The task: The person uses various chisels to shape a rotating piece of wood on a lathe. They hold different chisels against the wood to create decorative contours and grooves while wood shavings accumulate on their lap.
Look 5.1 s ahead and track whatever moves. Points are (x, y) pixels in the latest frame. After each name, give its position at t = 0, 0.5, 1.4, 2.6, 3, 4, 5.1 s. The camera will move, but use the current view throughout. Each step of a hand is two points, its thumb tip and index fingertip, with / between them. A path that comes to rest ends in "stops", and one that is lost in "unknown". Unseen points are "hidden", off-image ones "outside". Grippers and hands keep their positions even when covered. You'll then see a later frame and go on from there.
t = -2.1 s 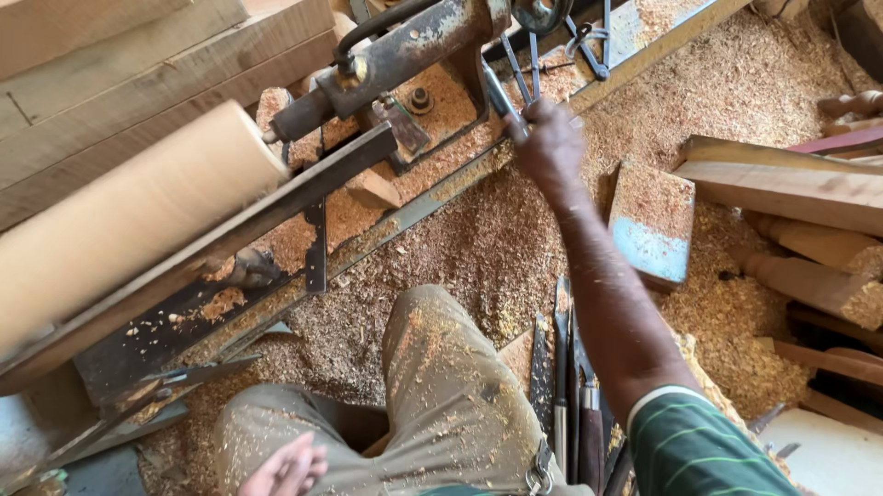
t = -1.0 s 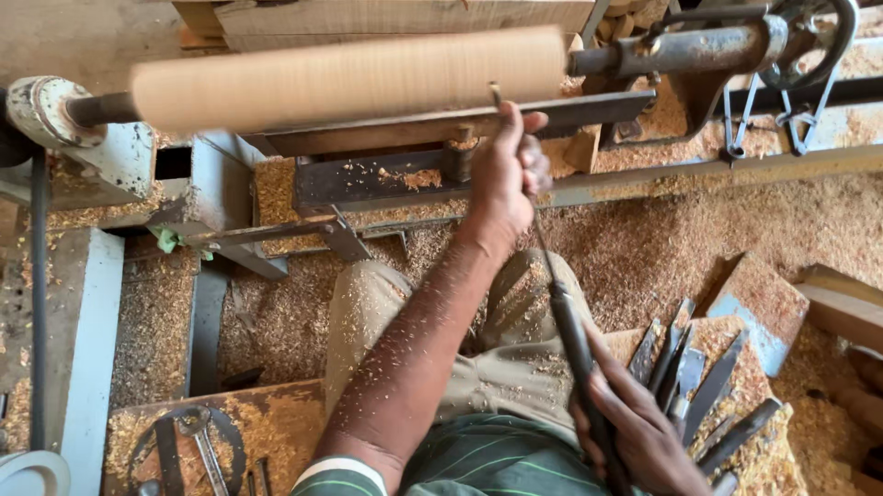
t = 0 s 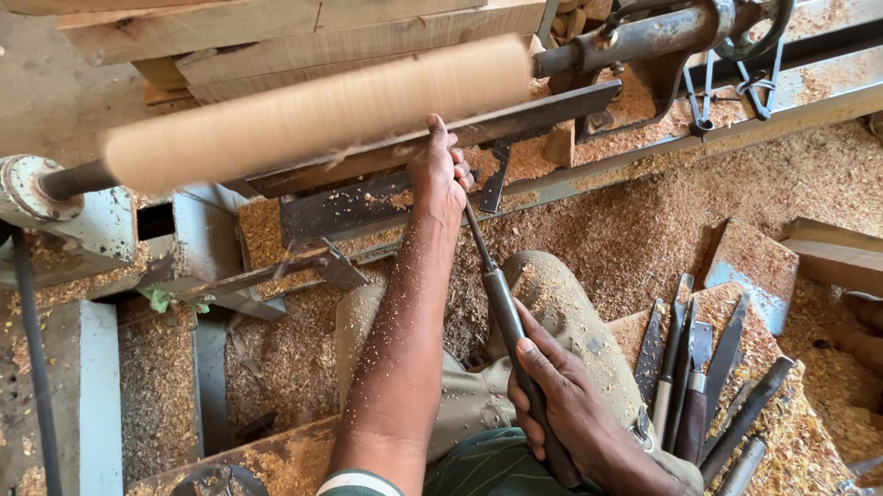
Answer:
narrow chisel with black tubular handle: (502, 309) (505, 307) (503, 298) (499, 292) (498, 292) (498, 298) (719, 144)
left hand: (431, 115)/(457, 138) (439, 112)/(465, 137) (425, 114)/(453, 141) (428, 111)/(450, 141) (438, 108)/(454, 137) (439, 116)/(461, 141) (476, 254)/(470, 257)
right hand: (521, 339)/(515, 299) (521, 343)/(517, 301) (524, 333)/(516, 294) (520, 327)/(511, 290) (517, 333)/(515, 293) (508, 340)/(507, 294) (700, 202)/(721, 168)

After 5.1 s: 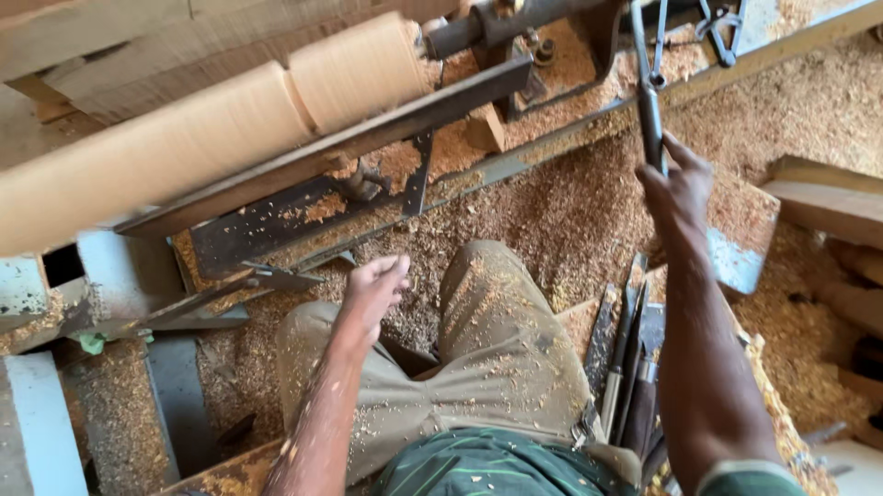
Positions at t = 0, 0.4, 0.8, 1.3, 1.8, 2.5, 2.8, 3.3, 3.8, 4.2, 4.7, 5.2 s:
narrow chisel with black tubular handle: (650, 117) (587, 111) stops
wide flat steel chisel: (419, 168) (416, 201) (444, 261) (379, 256) (398, 247) (410, 240) (411, 237) (402, 247) (406, 237) (409, 240) (424, 216) (403, 247)
left hand: (404, 262)/(404, 261) (410, 238)/(420, 243) (414, 275)/(415, 296) (314, 163)/(347, 163) (304, 154)/(353, 161) (302, 158)/(350, 164) (296, 156)/(345, 161) (301, 148)/(334, 157) (300, 150)/(335, 158) (304, 149)/(337, 159) (298, 161)/(335, 165) (299, 157)/(346, 168)
right hand: (646, 173)/(668, 132) (529, 182)/(529, 176) (464, 300)/(458, 294) (438, 320)/(430, 268) (449, 300)/(442, 253) (462, 280)/(448, 239) (460, 279)/(447, 238) (439, 289)/(433, 244) (449, 277)/(443, 235) (449, 280)/(440, 237) (481, 245)/(452, 213) (449, 294)/(437, 253)

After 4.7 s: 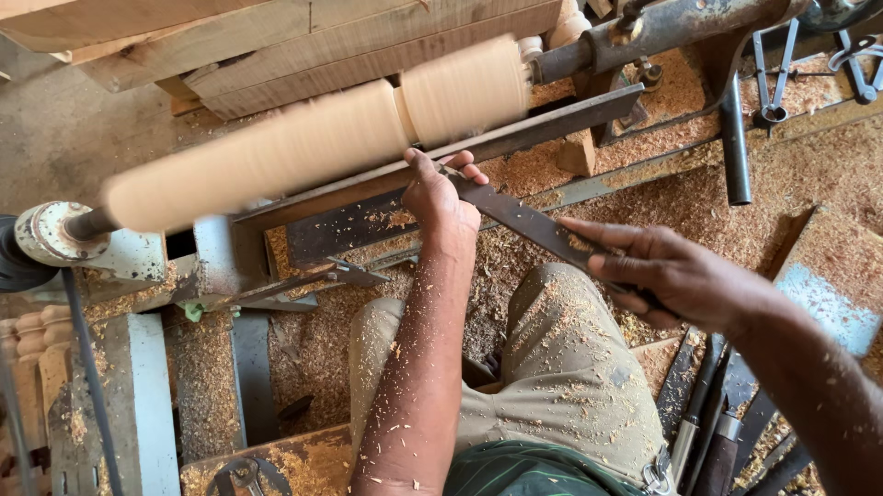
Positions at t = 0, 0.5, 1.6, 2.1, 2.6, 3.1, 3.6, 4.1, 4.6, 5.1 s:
wide flat steel chisel: (531, 225) (505, 254) (525, 232) (503, 254) (514, 244) (514, 250) (517, 244) (555, 241) (534, 196) (525, 193)
left hand: (406, 150)/(440, 156) (408, 145)/(450, 161) (402, 153)/(450, 159) (407, 148)/(453, 161) (411, 147)/(454, 162) (407, 146)/(435, 160) (409, 150)/(445, 161) (441, 184)/(476, 199) (536, 296)/(540, 296) (685, 40)/outside
right hand: (592, 265)/(560, 224) (547, 307)/(535, 261) (579, 274)/(554, 233) (545, 314)/(536, 264) (557, 297)/(544, 252) (558, 298)/(544, 252) (565, 294)/(550, 246) (635, 285)/(600, 244) (540, 245)/(543, 207) outside

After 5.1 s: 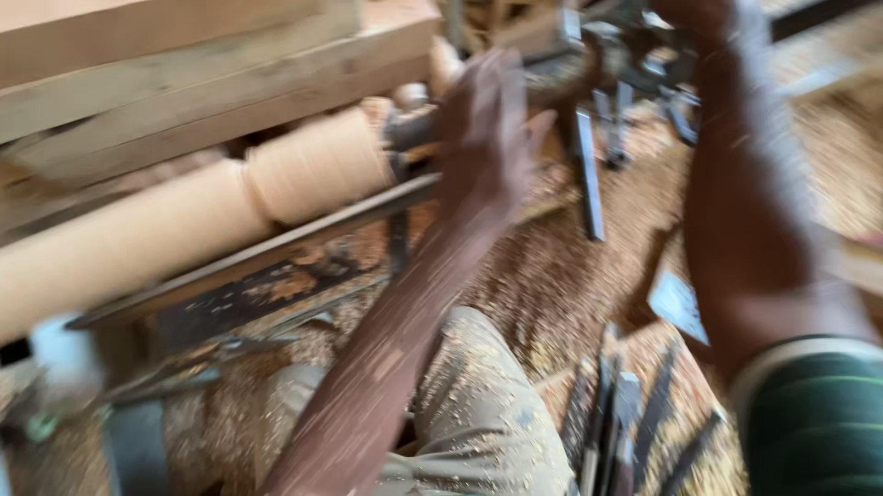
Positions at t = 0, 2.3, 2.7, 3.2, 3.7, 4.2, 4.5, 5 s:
long round steel gouge: (690, 455) (690, 455) (690, 455) outside outside outside outside (389, 481)
left hand: (545, 121)/(513, 75) (696, 245)/(675, 251) (551, 336)/(535, 333) (367, 436)/(368, 426) (420, 460)/(418, 450) (509, 469)/(514, 439) (507, 414)/(551, 437) (351, 248)/(395, 262)

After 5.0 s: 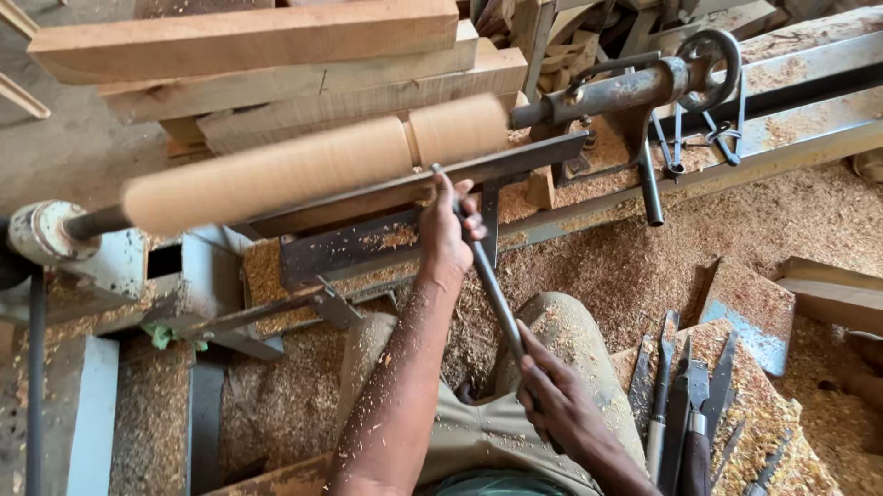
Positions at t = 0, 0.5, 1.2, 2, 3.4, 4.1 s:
long round steel gouge: (493, 292) (484, 288) (514, 284) (527, 270) (563, 231) (523, 261)
left hand: (441, 178)/(471, 193) (434, 166)/(463, 199) (472, 145)/(494, 182) (470, 144)/(497, 172) (520, 131)/(544, 158) (506, 131)/(524, 167)
right hand: (528, 365)/(520, 325) (509, 356)/(511, 322) (528, 346)/(535, 312) (569, 322)/(561, 296) unknown

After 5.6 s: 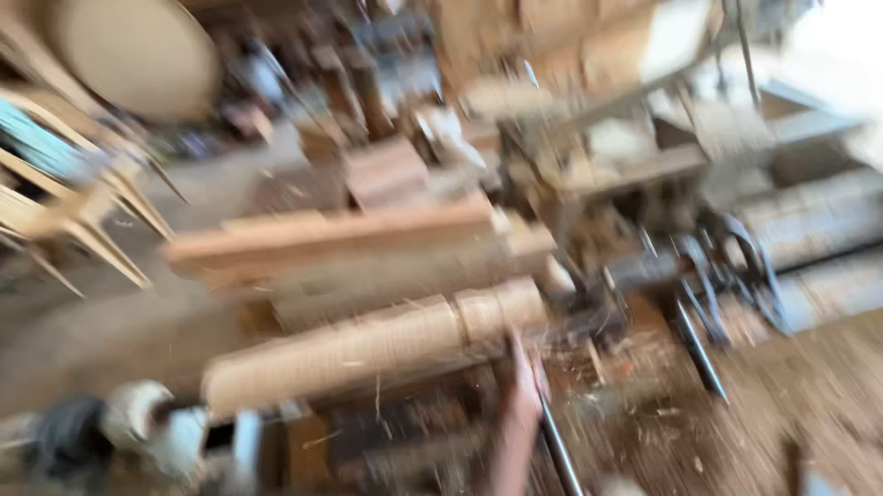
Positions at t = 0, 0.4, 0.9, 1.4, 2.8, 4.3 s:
long round steel gouge: (556, 444) (560, 380) (574, 383) (583, 382) (548, 400) (532, 407)
left hand: (488, 259)/(506, 286) (507, 254)/(526, 283) (519, 258)/(539, 287) (509, 264)/(535, 282) (497, 262)/(520, 287) (476, 274)/(500, 296)
right hand: (552, 408)/(544, 383) (591, 451)/(584, 421) (605, 463)/(599, 430) (621, 456)/(614, 415) (571, 470)/(571, 428) (564, 466)/(552, 433)

